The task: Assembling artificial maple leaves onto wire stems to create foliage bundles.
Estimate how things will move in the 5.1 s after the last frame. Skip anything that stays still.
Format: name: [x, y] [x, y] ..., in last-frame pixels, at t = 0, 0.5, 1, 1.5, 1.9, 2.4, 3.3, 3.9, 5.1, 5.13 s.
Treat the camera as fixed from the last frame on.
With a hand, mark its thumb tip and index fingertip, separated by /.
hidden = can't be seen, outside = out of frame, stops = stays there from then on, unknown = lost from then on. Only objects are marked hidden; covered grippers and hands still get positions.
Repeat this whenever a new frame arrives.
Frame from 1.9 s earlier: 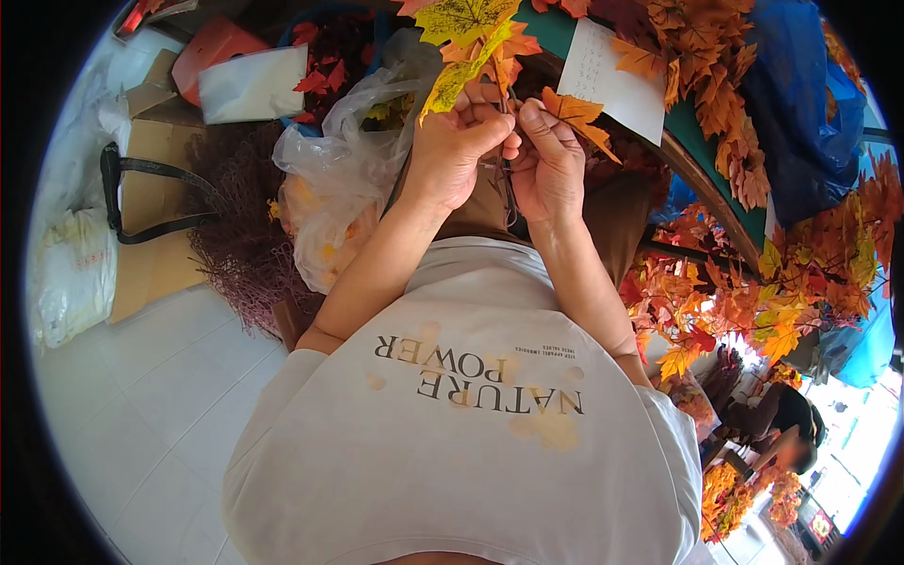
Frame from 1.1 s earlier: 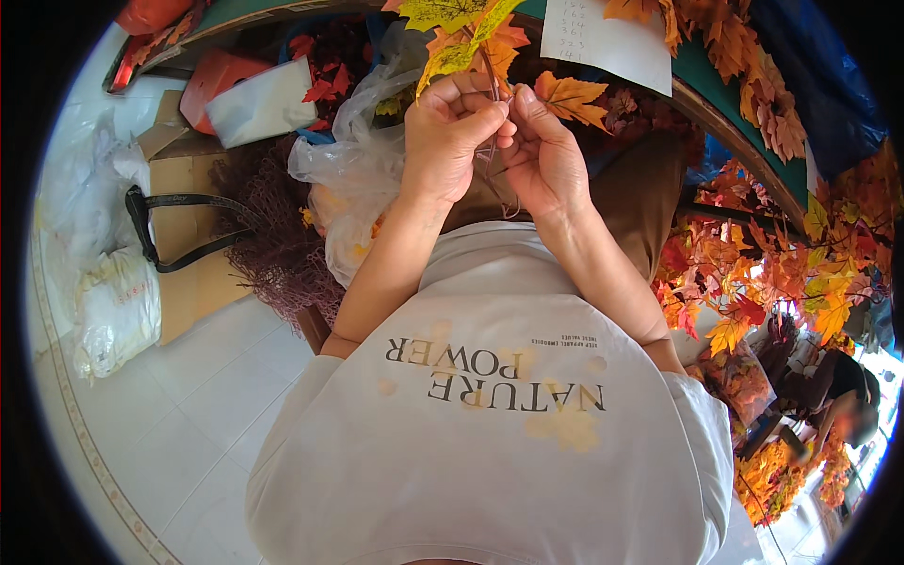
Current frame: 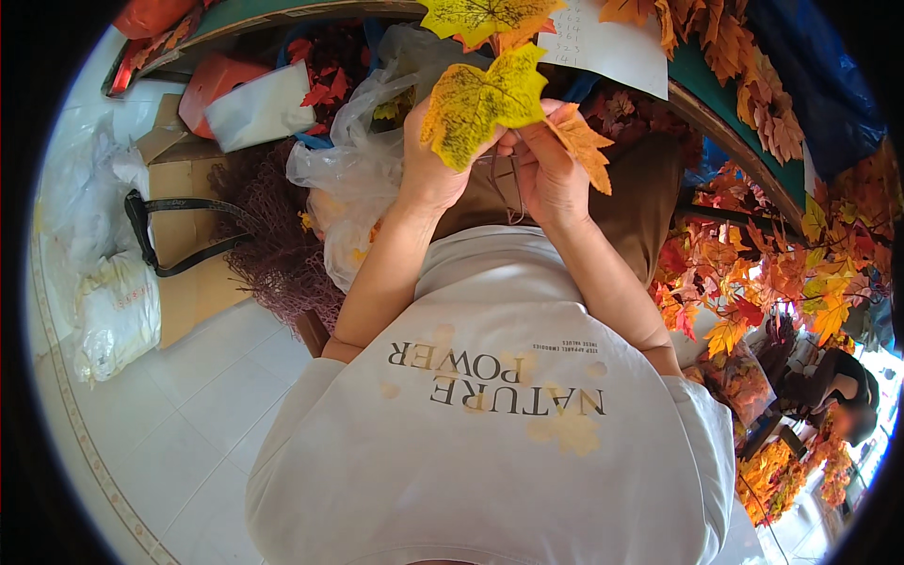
brown wire stem with maple leaves: [494, 78] [492, 69] [488, 55] [437, 51] [416, 75] [414, 118] [377, 114] [248, 105] [524, 82] [530, 91]
orange maple leaf sprig: [562, 130] [557, 117] [541, 116] [505, 89] [478, 78] [459, 78] [432, 78] [466, 165] [623, 191] [648, 167]
left hand: [498, 114]/[500, 95] [502, 111]/[502, 92] [493, 107]/[495, 86] [438, 78]/[438, 56] [438, 105]/[435, 85] [439, 135]/[438, 127] [402, 127]/[397, 118] [242, 93]/[239, 73] [539, 147]/[546, 111] [545, 156]/[552, 119]
right hand: [520, 118]/[528, 110] [529, 110]/[534, 84] [518, 115]/[519, 90] [486, 152]/[464, 122] [473, 113]/[483, 92] [467, 125]/[475, 104] [457, 89]/[452, 87] [498, 183]/[487, 170] [612, 197]/[617, 180] [626, 183]/[628, 164]

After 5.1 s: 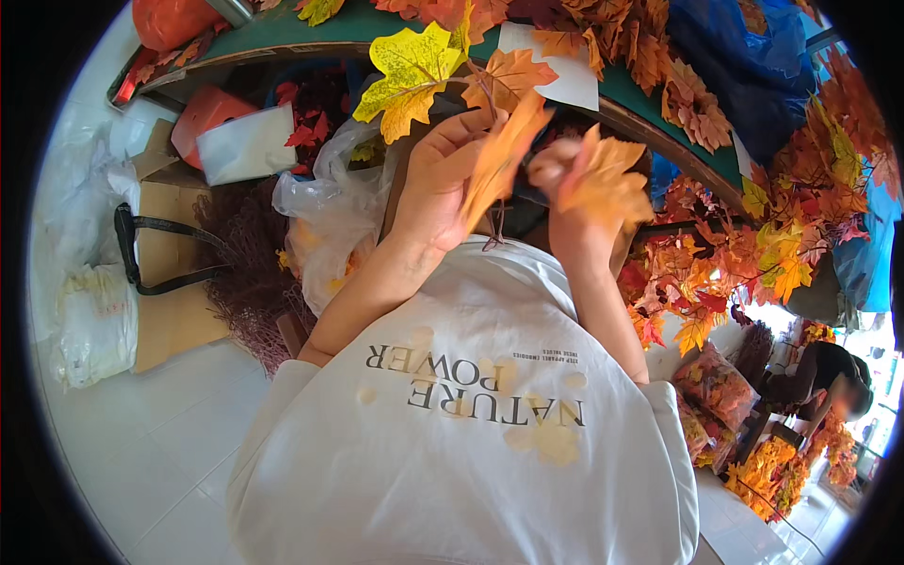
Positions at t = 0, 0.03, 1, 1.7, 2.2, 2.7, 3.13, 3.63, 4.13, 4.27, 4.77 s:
brown wire stem with maple leaves: [480, 92] [484, 97] [512, 112] [518, 112] [521, 111] [492, 102] [394, 80] [420, 86] [383, 118] [382, 145] [389, 112]
orange maple leaf sprig: [558, 162] [576, 145] [561, 145] [568, 152] [564, 150] [544, 158] [408, 36] [445, 70] [381, 88] [361, 114] [359, 87]
left hand: [492, 135]/[497, 113] [497, 140]/[501, 118] [527, 167]/[527, 145] [528, 168]/[533, 142] [530, 167]/[534, 143] [515, 150]/[514, 141] [395, 89]/[402, 81] [452, 116]/[450, 96] [418, 132]/[421, 125] [404, 152]/[404, 147] [405, 128]/[411, 122]
right hand: [550, 167]/[553, 156] [560, 158]/[561, 145] [550, 161]/[548, 150] [550, 165]/[548, 149] [548, 164]/[537, 158] [533, 164]/[525, 158] [482, 146]/[459, 139] [477, 128]/[464, 121] [448, 142]/[439, 119] [464, 99]/[455, 84] outside

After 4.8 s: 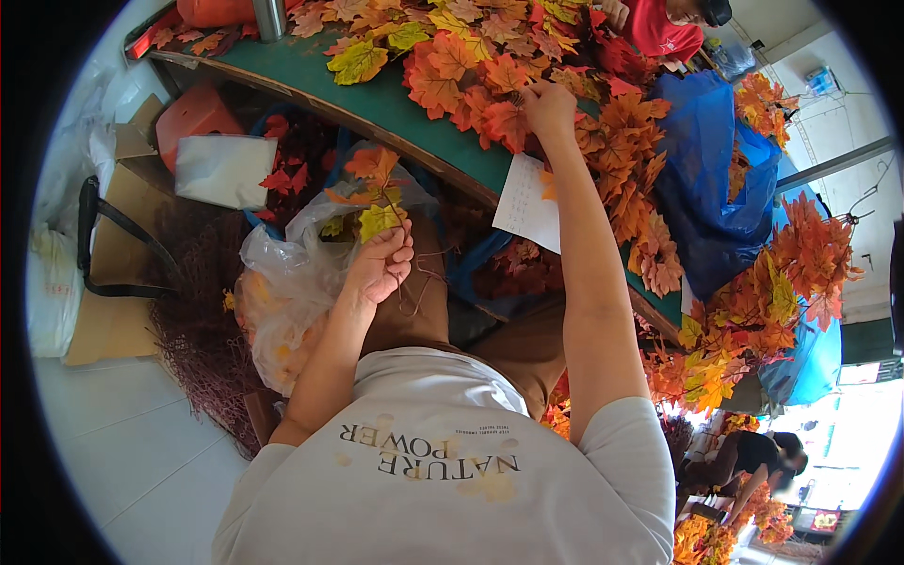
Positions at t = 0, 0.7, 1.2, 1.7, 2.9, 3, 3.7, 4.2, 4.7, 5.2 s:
brown wire stem with maple leaves: [388, 209] [370, 207] [388, 226] [436, 254] [466, 245] [464, 244] [471, 243] [457, 230] [452, 227] [442, 237]
orange maple leaf sprig: [367, 172] [359, 173] [356, 175] [396, 192] [409, 206] [406, 206] [418, 208] [396, 197] [391, 200] [382, 209]
red-orange maple leaf sprig: hidden [572, 94] [500, 228] [517, 263] [525, 258] [531, 264] [533, 263] [527, 265] [514, 274] [509, 256]
left hand: [400, 230]/[406, 225] [407, 225]/[411, 210] [443, 244]/[442, 226] [497, 279]/[497, 268] [500, 290]/[498, 269] [498, 287]/[496, 266] [501, 291]/[502, 272] [498, 282]/[498, 266] [491, 279]/[492, 263] [484, 274]/[483, 260]
right hand: [521, 85]/[527, 93] [571, 110]/[566, 114] [505, 236]/[510, 224] [514, 283]/[515, 275] [523, 285]/[524, 276] [518, 285]/[520, 273] [524, 284]/[518, 279] [517, 280]/[516, 271] [508, 282]/[496, 275] [498, 280]/[487, 276]

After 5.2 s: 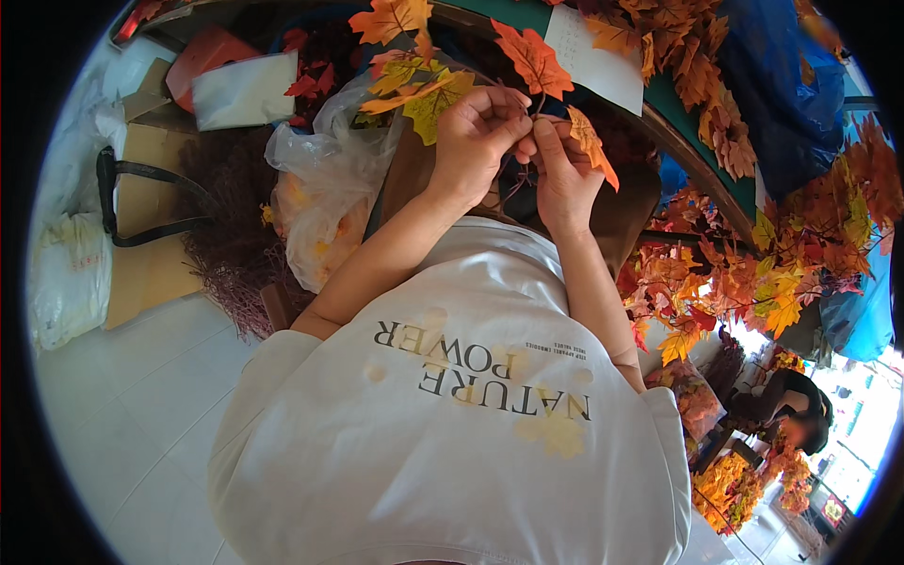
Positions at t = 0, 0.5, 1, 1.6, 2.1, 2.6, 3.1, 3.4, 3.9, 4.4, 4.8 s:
brown wire stem with maple leaves: [473, 78] [396, 102] [402, 75] [421, 53] [412, 64] [409, 51] [402, 65] [397, 57] [442, 47] [446, 55] [447, 58]
orange maple leaf sprig: [398, 54] [340, 38] hidden hidden hidden hidden hidden hidden hidden hidden hidden
red-orange maple leaf sprig: [558, 99] [463, 51] [385, 76] [413, 47] [410, 64] [405, 50] [399, 63] [392, 45] [410, 49] [415, 53] [421, 57]
yellow maple leaf sprig: hidden hidden hidden hidden hidden hidden outside outside [539, 51] [548, 66] [544, 73]
left hand: [529, 118]/[527, 103] [512, 101]/[521, 100] [403, 65]/[414, 57] [446, 65]/[447, 43] [453, 78]/[459, 60] [437, 77]/[447, 61] [440, 80]/[446, 67] [467, 66]/[454, 50] [499, 91]/[490, 65] [502, 97]/[493, 72] [505, 100]/[495, 76]
right hand: [547, 126]/[534, 123] [519, 120]/[511, 113] [601, 78]/[594, 65] [720, 90]/[721, 83] outside outside outside [531, 7]/[521, 7] [534, 84]/[527, 73] [534, 90]/[525, 84] [530, 94]/[524, 90]

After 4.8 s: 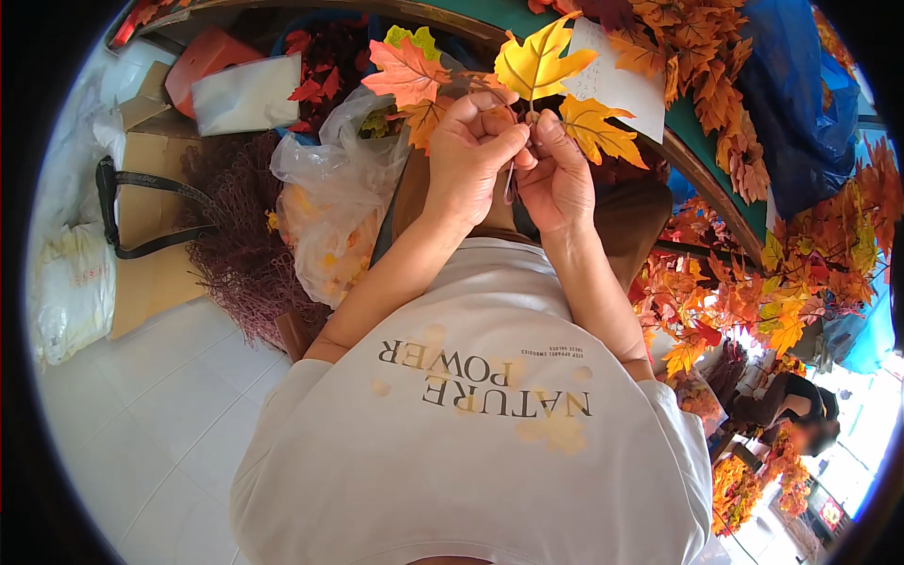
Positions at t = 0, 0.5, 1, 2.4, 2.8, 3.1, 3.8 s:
brown wire stem with maple leaves: [463, 79] [471, 89] [476, 91] [486, 82] [489, 85] [488, 90] [487, 92]
red-orange maple leaf sprig: [435, 78] [441, 81] [447, 80] [463, 74] [461, 73] [460, 77] [462, 81]
yellow maple leaf sprig: [565, 96] [564, 99] [555, 105] [584, 130] [582, 123] [583, 126] [575, 124]
left hand: [525, 127]/[513, 99] [524, 127]/[516, 104] [527, 134]/[521, 114] [531, 135]/[530, 107] [533, 136]/[529, 109] [532, 136]/[527, 109] [525, 136]/[521, 112]
right hand: [549, 119]/[543, 113] [552, 124]/[542, 121] [554, 128]/[540, 123] [549, 136]/[547, 132] [556, 131]/[552, 129] [557, 134]/[550, 129] [547, 136]/[541, 133]

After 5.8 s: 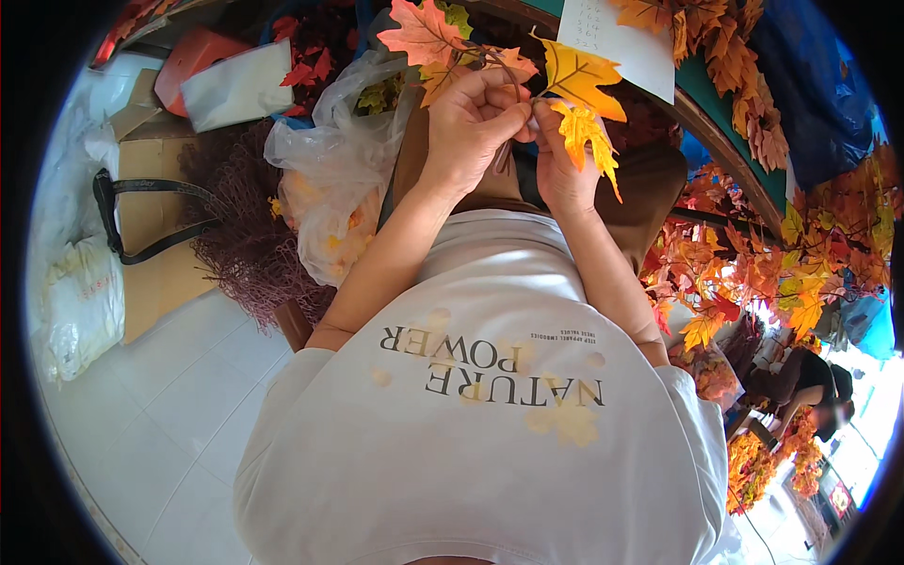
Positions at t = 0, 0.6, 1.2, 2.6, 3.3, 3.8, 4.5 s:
brown wire stem with maple leaves: [487, 56] [490, 50] [484, 50] [499, 57] [470, 65] [493, 71] [471, 72]
red-orange maple leaf sprig: [458, 42] [469, 39] [458, 41] [477, 46] [446, 64] [484, 62] [506, 80]
yellow maple leaf sprig: [579, 106] [589, 110] [583, 94] [589, 124] [566, 93] [485, 32] [415, 48]
left hand: [527, 108]/[526, 84] [531, 107]/[532, 80] [528, 104]/[526, 80] [528, 118]/[533, 96] [505, 95]/[503, 89] [506, 104]/[508, 93] [463, 91]/[465, 86]
right hand: [545, 110]/[548, 105] [546, 112]/[543, 106] [551, 106]/[548, 106] [550, 118]/[534, 121] [520, 118]/[513, 101] [517, 121]/[518, 90] [720, 25]/[713, 6]

